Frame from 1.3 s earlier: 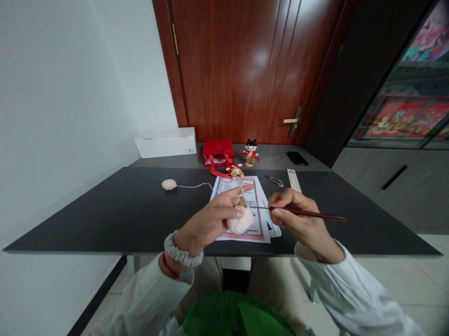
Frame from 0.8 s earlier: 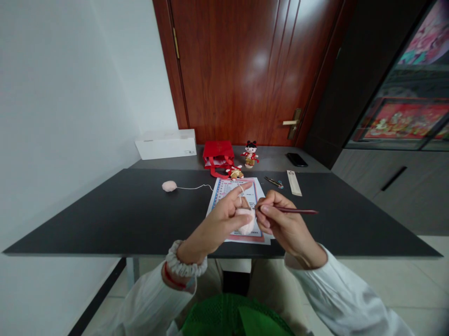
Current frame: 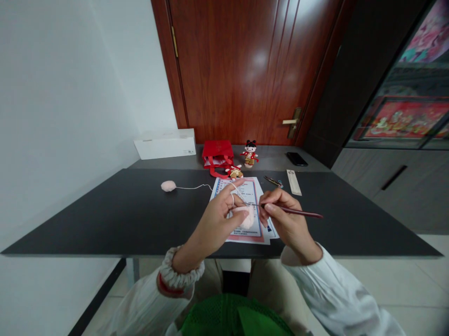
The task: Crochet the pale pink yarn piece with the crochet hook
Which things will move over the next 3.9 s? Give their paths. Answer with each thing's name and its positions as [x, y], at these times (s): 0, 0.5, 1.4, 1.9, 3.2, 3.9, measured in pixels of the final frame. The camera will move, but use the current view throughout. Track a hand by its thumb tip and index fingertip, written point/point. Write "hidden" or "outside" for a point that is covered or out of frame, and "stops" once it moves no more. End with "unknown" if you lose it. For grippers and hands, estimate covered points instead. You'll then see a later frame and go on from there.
crochet hook with dark red handle: [286, 210] [299, 218] [275, 237] [273, 238] [199, 204] [213, 212]
pale pink crochet piece: [245, 217] [242, 215] [242, 215] [242, 222] [195, 197] [208, 205]
left hand: [251, 212]/[246, 181] [246, 209]/[244, 178] [247, 209]/[242, 181] [247, 211]/[237, 186] [198, 191]/[198, 190] [212, 201]/[214, 201]
right hand: [265, 206]/[266, 208] [269, 211]/[275, 217] [251, 222]/[245, 225] [250, 226]/[244, 228] [221, 208]/[214, 201] [234, 199]/[228, 195]

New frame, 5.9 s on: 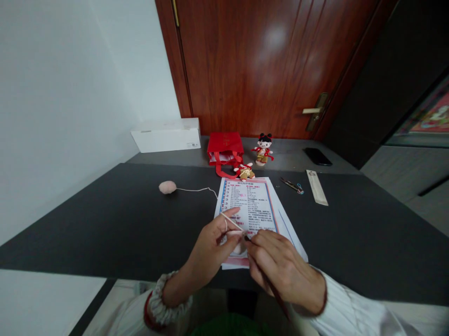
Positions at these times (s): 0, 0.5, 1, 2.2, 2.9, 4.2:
crochet hook with dark red handle: [267, 275] [306, 316] outside outside outside [326, 308]
pale pink crochet piece: [238, 244] [255, 263] [259, 286] [249, 297] [248, 305] [238, 289]
left hand: [243, 235]/[245, 218] [263, 258]/[245, 213] [271, 284]/[248, 217] [257, 286]/[259, 217] [255, 299]/[264, 230] [242, 279]/[240, 289]
right hand: [251, 258]/[243, 257] [276, 288]/[274, 290] [285, 312]/[277, 323] outside [320, 335]/outside [289, 287]/[294, 308]

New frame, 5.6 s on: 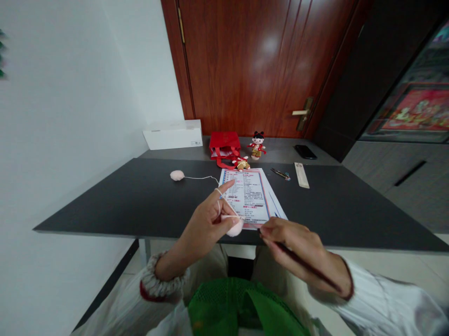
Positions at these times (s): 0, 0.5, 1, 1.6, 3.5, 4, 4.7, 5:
crochet hook with dark red handle: [292, 255] [275, 243] [280, 242] [287, 218] [286, 223] [280, 215] [288, 224] [286, 230]
pale pink crochet piece: [234, 226] [234, 221] [237, 216] [237, 219] [235, 229] [238, 231] [237, 218] [237, 213]
left hand: [240, 218]/[233, 183] [238, 212]/[236, 185] [239, 211]/[224, 175] [241, 212]/[231, 179] [239, 223]/[246, 194] [245, 224]/[248, 194] [242, 210]/[240, 185] [238, 207]/[238, 183]
right hand: [267, 240]/[264, 247] [262, 241]/[256, 247] [258, 230]/[255, 232] [265, 213]/[268, 220] [269, 227]/[267, 223] [270, 215]/[271, 217] [264, 217]/[266, 221] [261, 219]/[263, 225]

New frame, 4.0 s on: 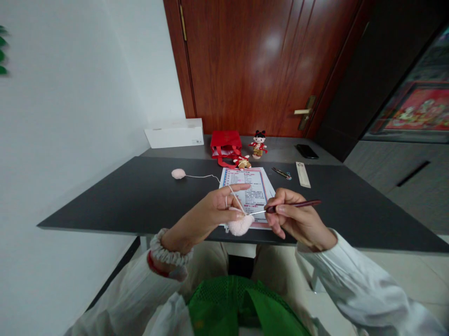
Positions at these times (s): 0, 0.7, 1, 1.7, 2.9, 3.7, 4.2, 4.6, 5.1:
crochet hook with dark red handle: [285, 207] [293, 216] [292, 222] [281, 234] [289, 233] [285, 205] [286, 204] [292, 203] [293, 202]
pale pink crochet piece: [240, 224] [239, 211] [238, 206] [244, 208] [239, 205] [248, 214] [243, 211] stops
left hand: [247, 217]/[251, 187] [244, 203]/[241, 177] [240, 200]/[239, 175] [248, 202]/[246, 179] [242, 200]/[242, 176] [256, 210]/[251, 181] [251, 206]/[250, 181] [248, 201]/[249, 184] [248, 201]/[249, 183]
right hand: [274, 208]/[275, 210] [267, 209]/[269, 214] [265, 212]/[267, 217] [262, 219]/[254, 219] [267, 220]/[266, 225] [269, 200]/[274, 209] [273, 198]/[277, 204] stops

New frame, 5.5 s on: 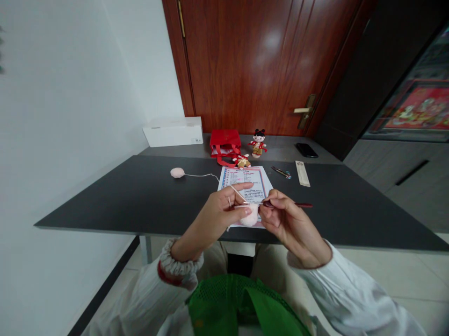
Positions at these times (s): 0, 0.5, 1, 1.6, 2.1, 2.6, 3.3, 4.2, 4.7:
crochet hook with dark red handle: [279, 204] [280, 204] [282, 203] [286, 203] [291, 204] [278, 201] [279, 200] [290, 199] [291, 199]
left hand: [255, 211]/[255, 193] [255, 210]/[255, 190] [253, 207]/[253, 187] [249, 204]/[253, 193] [248, 203]/[252, 192] [254, 210]/[255, 191] [253, 203]/[254, 188] [249, 200]/[254, 192] [248, 200]/[253, 192]

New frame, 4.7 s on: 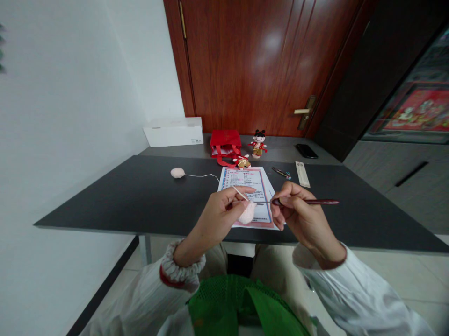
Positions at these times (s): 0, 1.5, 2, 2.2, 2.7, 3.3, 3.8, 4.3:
crochet hook with dark red handle: [295, 202] [284, 199] [296, 201] [298, 202] [299, 202] [293, 202] [276, 201] [286, 200]
left hand: [251, 203]/[256, 195] [259, 209]/[260, 203] [255, 210]/[258, 206] [254, 210]/[257, 207] [254, 211]/[258, 209] [253, 208]/[259, 210] [262, 209]/[264, 202] [257, 208]/[259, 205]

